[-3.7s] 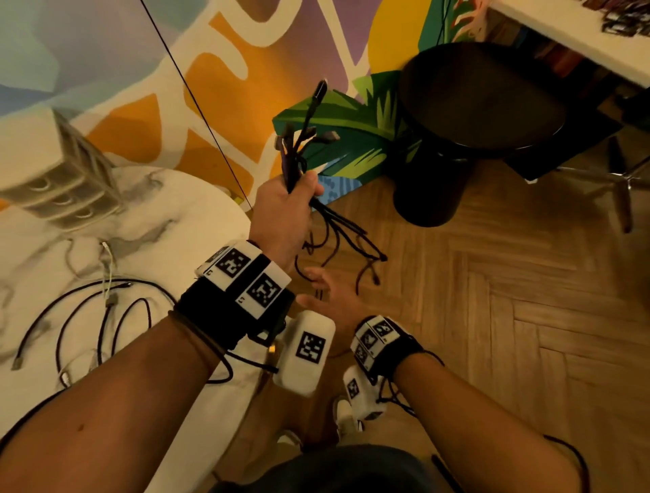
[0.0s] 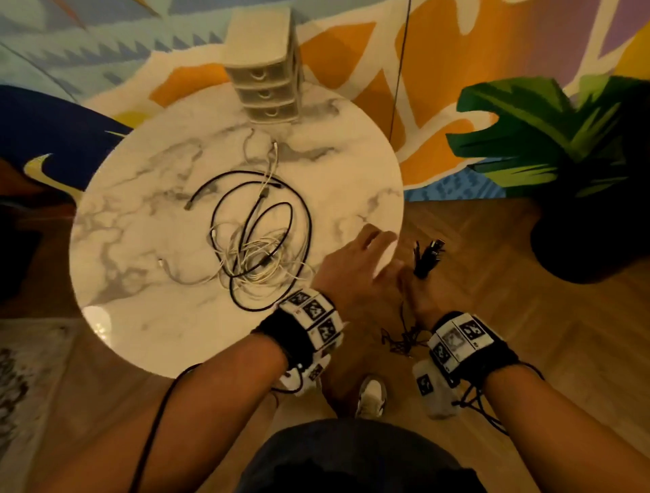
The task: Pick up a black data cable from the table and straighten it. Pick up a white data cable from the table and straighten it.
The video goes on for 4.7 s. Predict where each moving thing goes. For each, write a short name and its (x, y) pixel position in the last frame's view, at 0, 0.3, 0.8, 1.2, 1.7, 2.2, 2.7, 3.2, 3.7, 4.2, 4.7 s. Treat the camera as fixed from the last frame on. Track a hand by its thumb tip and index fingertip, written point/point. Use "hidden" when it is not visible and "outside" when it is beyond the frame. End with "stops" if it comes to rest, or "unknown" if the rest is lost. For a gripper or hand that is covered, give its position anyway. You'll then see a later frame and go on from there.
bundle of mostly black data cables: (420, 276) (360, 257) (295, 274) (286, 246) (284, 214) (311, 230) (314, 244) (385, 220) (424, 200) (324, 203) (450, 194)
white data cable: (239, 266) (239, 266) (229, 267) (196, 251) (70, 246) (219, 216) (247, 244) (293, 262) (270, 202) (244, 217) (311, 195)
tangle of black and white cables: (259, 239) (259, 239) (259, 239) (259, 239) (204, 222) (192, 238) (121, 223) (121, 223) (202, 215) (207, 209) (240, 227)
left hand: (397, 262)/(392, 239) (209, 283)/(204, 263) (205, 298)/(204, 292) (168, 250)/(167, 251) (86, 213)/(110, 211) (194, 198)/(195, 197) (282, 225)/(297, 221) (283, 298)/(286, 296) (185, 162)/(191, 163) (292, 234)/(291, 240) (160, 222)/(167, 234)
right hand: (392, 259)/(387, 256) (330, 254)/(336, 276) (279, 281)/(271, 306) (261, 248)/(252, 259) (265, 208)/(252, 227) (282, 228)/(280, 254) (280, 247)/(270, 275) (359, 191)/(335, 234) (394, 173)/(388, 220) (293, 201)/(280, 236) (428, 165)/(381, 171)

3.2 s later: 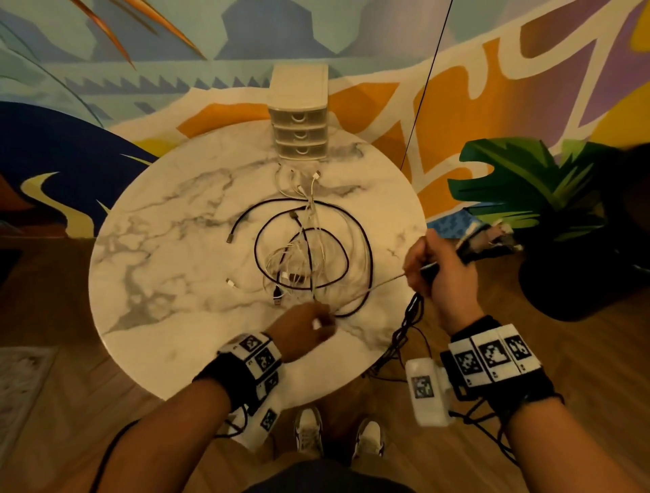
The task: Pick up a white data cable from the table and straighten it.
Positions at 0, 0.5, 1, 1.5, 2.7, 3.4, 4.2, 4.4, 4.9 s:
bundle of mostly black data cables: (462, 256) (495, 240) (395, 237) (506, 235) (426, 242) (465, 254) (406, 258) (425, 254) (447, 250)
white data cable: (366, 292) (354, 235) (331, 247) (382, 230) (333, 260) (348, 261) (324, 263) (335, 263) (366, 257)
tangle of black and white cables: (305, 254) (299, 244) (284, 238) (280, 256) (282, 252) (277, 249) (278, 259) (277, 260) (272, 261)
left hand: (334, 327)/(334, 325) (256, 193)/(258, 194) (365, 265)/(359, 270) (210, 248)/(213, 260) (253, 277)/(249, 285) (232, 199)/(240, 217) (271, 262)/(267, 263) (271, 276)/(252, 259) (196, 279)/(210, 250)
right hand: (432, 229)/(415, 267) (461, 215)/(461, 256) (364, 234)/(352, 266) (484, 210)/(439, 212) (394, 236)/(395, 267) (445, 227)/(409, 258) (374, 252)/(349, 269) (394, 244)/(365, 255) (422, 241)/(394, 242)

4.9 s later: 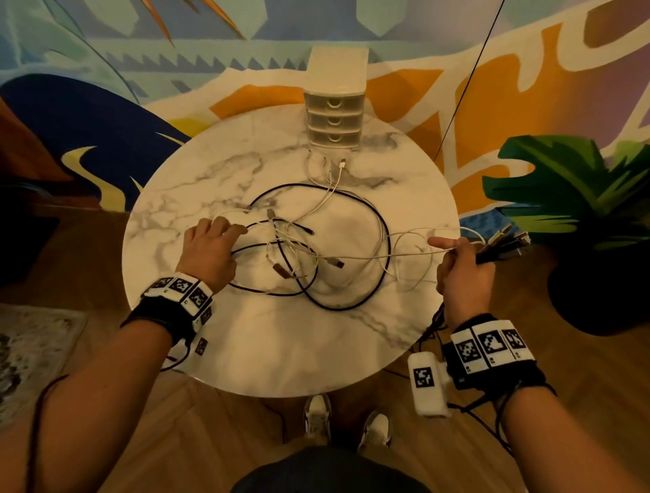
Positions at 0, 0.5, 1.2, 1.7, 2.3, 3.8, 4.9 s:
bundle of mostly black data cables: (489, 253) (508, 251) (562, 259) (428, 254) (505, 248) (592, 386) outside
white data cable: (401, 254) (427, 255) (469, 239) (466, 278) (374, 258) (515, 309) (612, 369)
left hand: (225, 261)/(240, 233) (226, 254)/(227, 256) (259, 218)/(265, 236) (394, 274)/(389, 283) (272, 265)/(275, 270) (551, 127)/(539, 155) (553, 323)/(539, 329)
right hand: (461, 241)/(431, 240) (480, 237)/(451, 237) (541, 235)/(503, 232) (400, 248)/(378, 267) (480, 229)/(443, 245) (573, 377)/(551, 404) outside

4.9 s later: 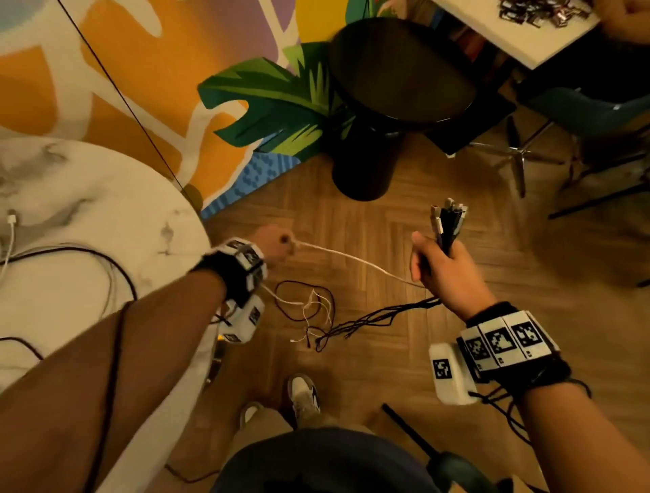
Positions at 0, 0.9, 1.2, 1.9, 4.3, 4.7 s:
bundle of mostly black data cables: (445, 240) (451, 241) (423, 232) (351, 182) (227, 295) (192, 313)
white data cable: (330, 252) (321, 249) (336, 351) (369, 301) (248, 365) hidden
left hand: (293, 241)/(291, 251) (312, 292)/(307, 297) (334, 287)/(336, 288) (385, 177)/(377, 203) (226, 282)/(221, 272) (208, 302)/(196, 281)
right hand: (413, 230)/(413, 276) (424, 228)/(417, 274) (393, 223)/(395, 266) (355, 248)/(355, 259) (204, 306)/(205, 298) unknown

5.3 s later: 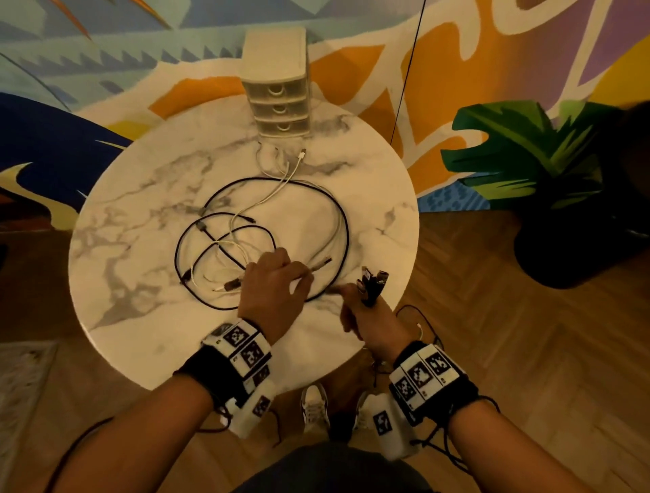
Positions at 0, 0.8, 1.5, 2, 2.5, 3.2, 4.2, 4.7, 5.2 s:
bundle of mostly black data cables: (371, 291) (329, 284) (368, 265) (430, 258) (367, 279) (424, 254) (403, 257) (368, 259) (424, 244)
white data cable: (320, 249) (325, 234) (322, 268) (294, 261) (306, 246) (319, 258) (324, 274) (299, 266) (343, 290)
tangle of black and white cables: (244, 242) (244, 242) (244, 242) (246, 236) (249, 228) (256, 234) (242, 252) stops
left hand: (308, 275)/(306, 279) (313, 256)/(320, 258) (324, 312)/(333, 293) (211, 238)/(213, 242) (312, 254)/(306, 258) (264, 260)/(262, 267) (277, 280)/(276, 284) (245, 238)/(244, 240) (328, 330)/(316, 322)
right hand: (344, 283)/(325, 294) (301, 287)/(299, 303) (339, 250)/(332, 282) (402, 234)/(397, 264) (339, 267)/(326, 297) (398, 246)/(376, 258) (377, 247)/(352, 271) (342, 256)/(333, 288) (397, 239)/(384, 270)

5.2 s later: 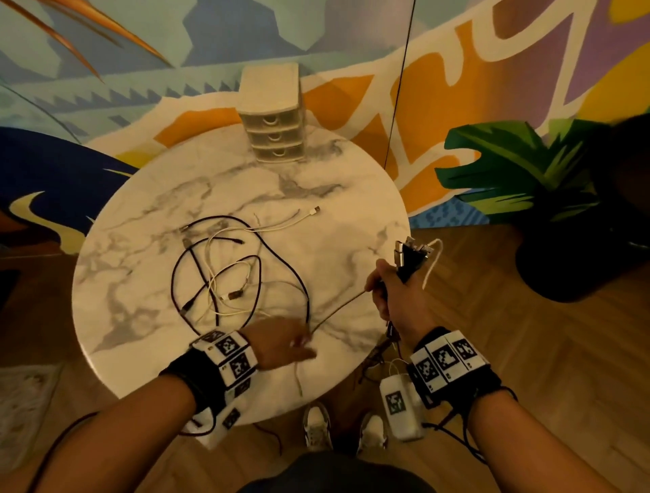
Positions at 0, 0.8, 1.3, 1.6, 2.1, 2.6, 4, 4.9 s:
bundle of mostly black data cables: (407, 264) (621, 332) outside (555, 264) (579, 301) (586, 288) (571, 183) (508, 208)
white data cable: (335, 310) (500, 416) (560, 438) (555, 300) (588, 341) (601, 269) (546, 291) (555, 300)
left hand: (318, 350)/(307, 343) (540, 367)/(540, 318) outside/(649, 314) outside (624, 286)/(562, 287) (595, 293)/(579, 297) outside (594, 194)/(569, 226)
right hand: (381, 260)/(369, 290) (595, 298)/(552, 300) (520, 335)/(558, 361) (517, 352)/(532, 378) (529, 338)/(535, 354) (519, 326)/(535, 349) (510, 416)/(508, 414) (539, 363)/(537, 382)

